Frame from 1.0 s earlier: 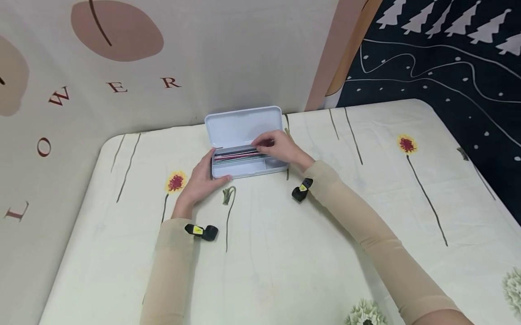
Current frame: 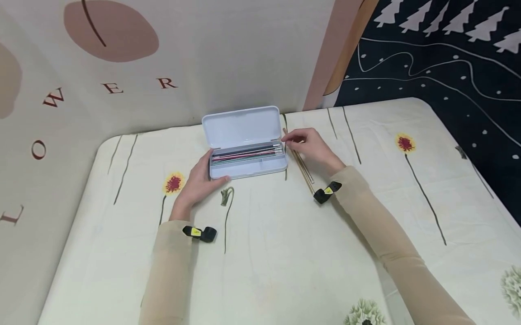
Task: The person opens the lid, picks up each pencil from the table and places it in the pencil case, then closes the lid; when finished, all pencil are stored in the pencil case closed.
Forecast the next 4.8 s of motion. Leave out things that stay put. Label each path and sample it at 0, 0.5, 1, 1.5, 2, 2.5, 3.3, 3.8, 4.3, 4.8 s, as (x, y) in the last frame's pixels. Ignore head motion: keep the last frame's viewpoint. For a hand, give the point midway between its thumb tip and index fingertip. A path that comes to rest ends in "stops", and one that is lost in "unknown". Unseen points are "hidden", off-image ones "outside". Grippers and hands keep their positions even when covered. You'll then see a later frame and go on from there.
yellow pencil: (299, 156) (299, 156) (299, 156) (298, 155) (303, 154) (306, 150) (302, 150) (292, 151) (282, 152) (266, 150)
right hand: (278, 142) (289, 146) (289, 147) (288, 147) (290, 146) (297, 146) (296, 147) (285, 149) (274, 151) (258, 148)

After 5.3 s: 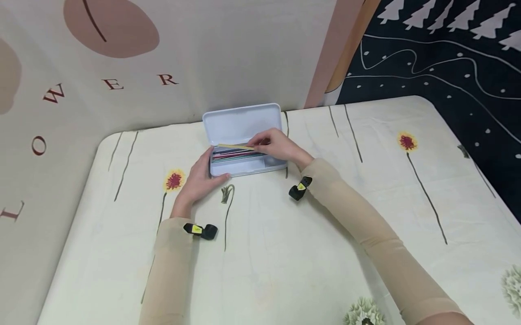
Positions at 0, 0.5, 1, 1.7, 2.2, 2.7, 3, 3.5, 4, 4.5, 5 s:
yellow pencil: (302, 169) (302, 169) (302, 169) (302, 169) (302, 169) (302, 169) (302, 169) (300, 169) (303, 157) (306, 154) (298, 152)
right hand: (244, 147) (237, 152) (242, 148) (273, 146) (287, 149) (291, 154) (289, 157) (286, 156) (291, 149) (293, 149) (287, 149)

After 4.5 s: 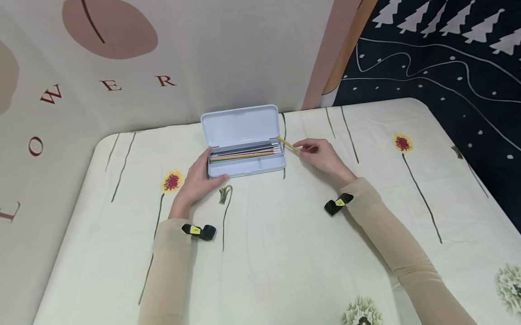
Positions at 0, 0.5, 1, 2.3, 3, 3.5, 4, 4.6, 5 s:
yellow pencil: (303, 154) (296, 152) (286, 150) (262, 147) (246, 148) (243, 149) (244, 153) stops
right hand: (290, 150) (284, 150) (274, 148) (250, 147) (234, 149) (232, 148) (238, 145) (254, 136) (265, 126)

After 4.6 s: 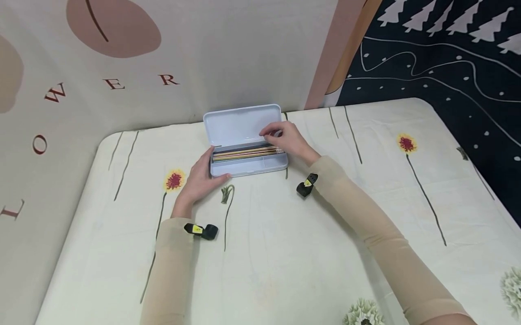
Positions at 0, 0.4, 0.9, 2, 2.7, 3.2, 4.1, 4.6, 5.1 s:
light blue pencil case: (245, 144) (246, 144) hidden (245, 145) (247, 147) (247, 148) (248, 156) stops
right hand: (257, 136) (268, 126) (274, 113) (270, 115) (275, 122) (276, 126) (278, 141) (272, 151) (269, 156)

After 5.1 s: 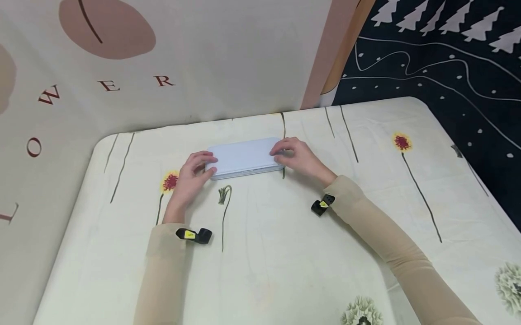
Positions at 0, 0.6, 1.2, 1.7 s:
right hand: (266, 156) (252, 162) (241, 165) (241, 167)

